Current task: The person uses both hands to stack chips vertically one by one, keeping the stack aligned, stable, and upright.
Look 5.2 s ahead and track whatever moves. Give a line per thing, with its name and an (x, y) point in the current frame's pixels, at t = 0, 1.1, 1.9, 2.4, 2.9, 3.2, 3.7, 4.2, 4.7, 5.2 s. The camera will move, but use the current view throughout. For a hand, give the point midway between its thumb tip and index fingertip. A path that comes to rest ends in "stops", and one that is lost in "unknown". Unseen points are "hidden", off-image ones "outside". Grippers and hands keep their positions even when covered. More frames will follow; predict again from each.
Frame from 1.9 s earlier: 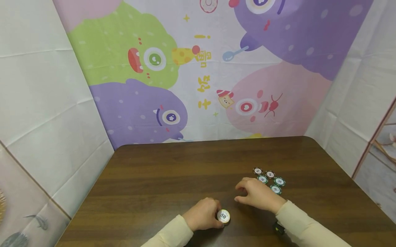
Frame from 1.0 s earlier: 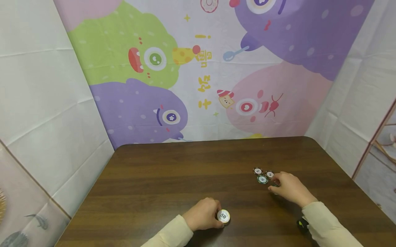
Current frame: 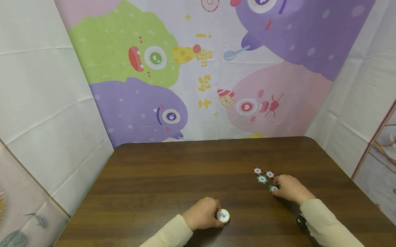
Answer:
green poker chip: (274, 189) (266, 190) (239, 199) (228, 210) (225, 215) stops
right hand: (268, 186) (260, 187) (234, 195) (224, 207) (221, 212) (220, 212) (219, 212) (219, 212) (224, 202) (241, 183)

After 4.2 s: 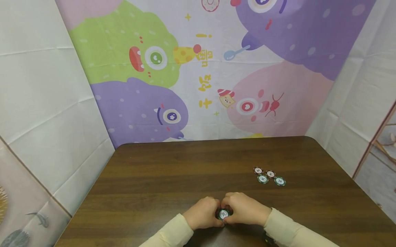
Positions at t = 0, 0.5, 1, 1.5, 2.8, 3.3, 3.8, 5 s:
green poker chip: (280, 181) (280, 181) (280, 181) hidden (278, 181) (278, 181) (275, 181) (244, 189)
right hand: (219, 211) (224, 202) (242, 183) (260, 176) (274, 181) (274, 181) (270, 180) (239, 185)

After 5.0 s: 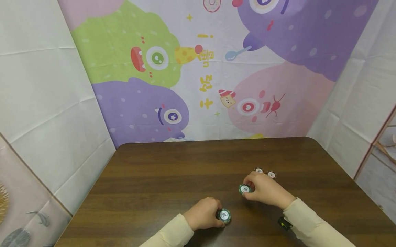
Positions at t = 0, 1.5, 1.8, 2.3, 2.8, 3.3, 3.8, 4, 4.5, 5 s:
green poker chip: (245, 189) (224, 214) stops
right hand: (240, 186) (220, 211) (220, 210) (220, 211) (221, 203) (235, 184) (250, 176) (253, 176) (257, 179) (258, 180)

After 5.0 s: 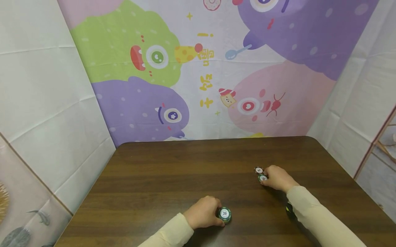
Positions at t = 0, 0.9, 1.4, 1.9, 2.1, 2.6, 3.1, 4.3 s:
green poker chip: (263, 178) (263, 178) (260, 178) (247, 181) (242, 184) (231, 197) (226, 208) (224, 213)
right hand: (258, 179) (260, 178) (255, 176) (242, 178) (238, 182) (227, 194) (222, 205) (221, 208)

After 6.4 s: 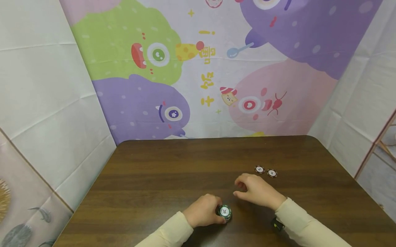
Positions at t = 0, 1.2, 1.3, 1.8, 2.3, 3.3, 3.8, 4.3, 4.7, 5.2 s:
dark brown poker chip: (272, 173) (272, 173) (272, 173) (271, 173) (271, 173) (262, 174) (247, 179) (232, 194) (227, 202) (225, 207)
right hand: (231, 186) (263, 173) (263, 172) (265, 174) (267, 174) (256, 172) (243, 177) (228, 191) (224, 199) (222, 204)

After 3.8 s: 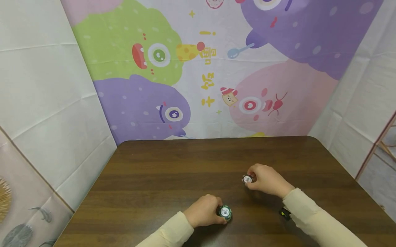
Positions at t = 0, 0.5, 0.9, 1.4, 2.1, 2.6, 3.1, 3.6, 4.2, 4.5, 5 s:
dark brown poker chip: (247, 180) (232, 195) (228, 202) (226, 208) (225, 210) stops
right hand: (243, 177) (228, 191) (224, 200) (222, 204) (222, 207) (222, 207) (222, 207) (222, 201) (238, 176) (245, 170) (252, 169)

